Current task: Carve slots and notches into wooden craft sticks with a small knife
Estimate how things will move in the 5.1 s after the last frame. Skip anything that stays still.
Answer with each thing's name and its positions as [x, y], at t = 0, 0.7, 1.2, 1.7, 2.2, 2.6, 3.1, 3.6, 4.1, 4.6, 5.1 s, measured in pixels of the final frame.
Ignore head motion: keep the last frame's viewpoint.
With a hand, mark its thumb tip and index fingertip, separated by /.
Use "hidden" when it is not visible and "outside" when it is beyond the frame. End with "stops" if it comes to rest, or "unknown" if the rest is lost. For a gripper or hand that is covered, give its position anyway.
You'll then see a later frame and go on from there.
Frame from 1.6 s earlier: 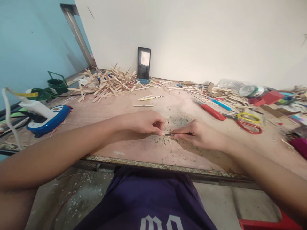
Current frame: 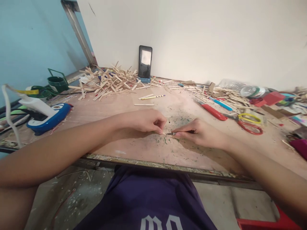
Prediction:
small craft knife: [178, 133] [178, 134] [179, 132] [178, 132] [178, 134] [177, 133] [178, 132] [178, 132] [178, 132] [185, 128] [184, 133]
left hand: [163, 135]/[157, 133] [163, 135]/[158, 133] [164, 135]/[158, 133] [163, 135]/[158, 133] [163, 135]/[157, 133] [163, 135]/[158, 133] [163, 135]/[157, 133] [163, 135]/[157, 133] [163, 135]/[157, 133] [161, 133]/[162, 134] [164, 134]/[165, 134]
right hand: [175, 136]/[175, 140] [175, 137]/[169, 135] [178, 133]/[172, 134] [177, 134]/[171, 132] [177, 135]/[170, 133] [176, 135]/[171, 135] [175, 134]/[173, 137] unknown

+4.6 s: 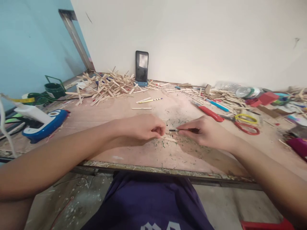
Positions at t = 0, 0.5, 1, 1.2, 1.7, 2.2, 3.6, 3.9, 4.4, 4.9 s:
small craft knife: [182, 130] [181, 136] [180, 133] [180, 134] [180, 135] [179, 136] [179, 137] stops
left hand: [158, 136]/[160, 138] [161, 138]/[163, 138] [162, 129]/[165, 135] [162, 132]/[166, 138] [161, 134]/[162, 140] stops
right hand: [180, 132]/[177, 136] [178, 138]/[173, 140] [178, 135]/[171, 136] [178, 136]/[171, 137] [179, 137]/[172, 138] [180, 138]/[172, 139] [176, 139]/[176, 144] [175, 139]/[174, 145] [176, 140]/[171, 142] [176, 140]/[173, 146]

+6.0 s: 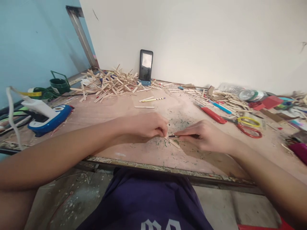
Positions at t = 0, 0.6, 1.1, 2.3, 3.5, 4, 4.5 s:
right hand: [180, 138]/[172, 138] [182, 137]/[174, 140] [183, 139]/[176, 142] [184, 138]/[180, 139] [184, 140]/[180, 140] [185, 139]/[181, 140] [184, 139]/[181, 143]

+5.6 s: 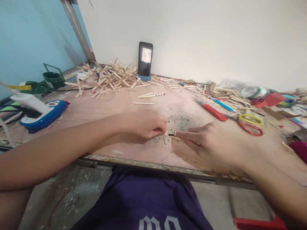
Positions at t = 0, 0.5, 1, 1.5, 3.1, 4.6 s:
left hand: [161, 132]/[160, 138] [161, 132]/[155, 138] [153, 131]/[153, 140] [151, 132]/[151, 139] [150, 131]/[152, 140] [153, 132]/[153, 140]
right hand: [184, 138]/[183, 141] [181, 136]/[176, 141] [184, 135]/[176, 139] [181, 137]/[176, 143] [178, 136]/[171, 139] [179, 136]/[173, 142]

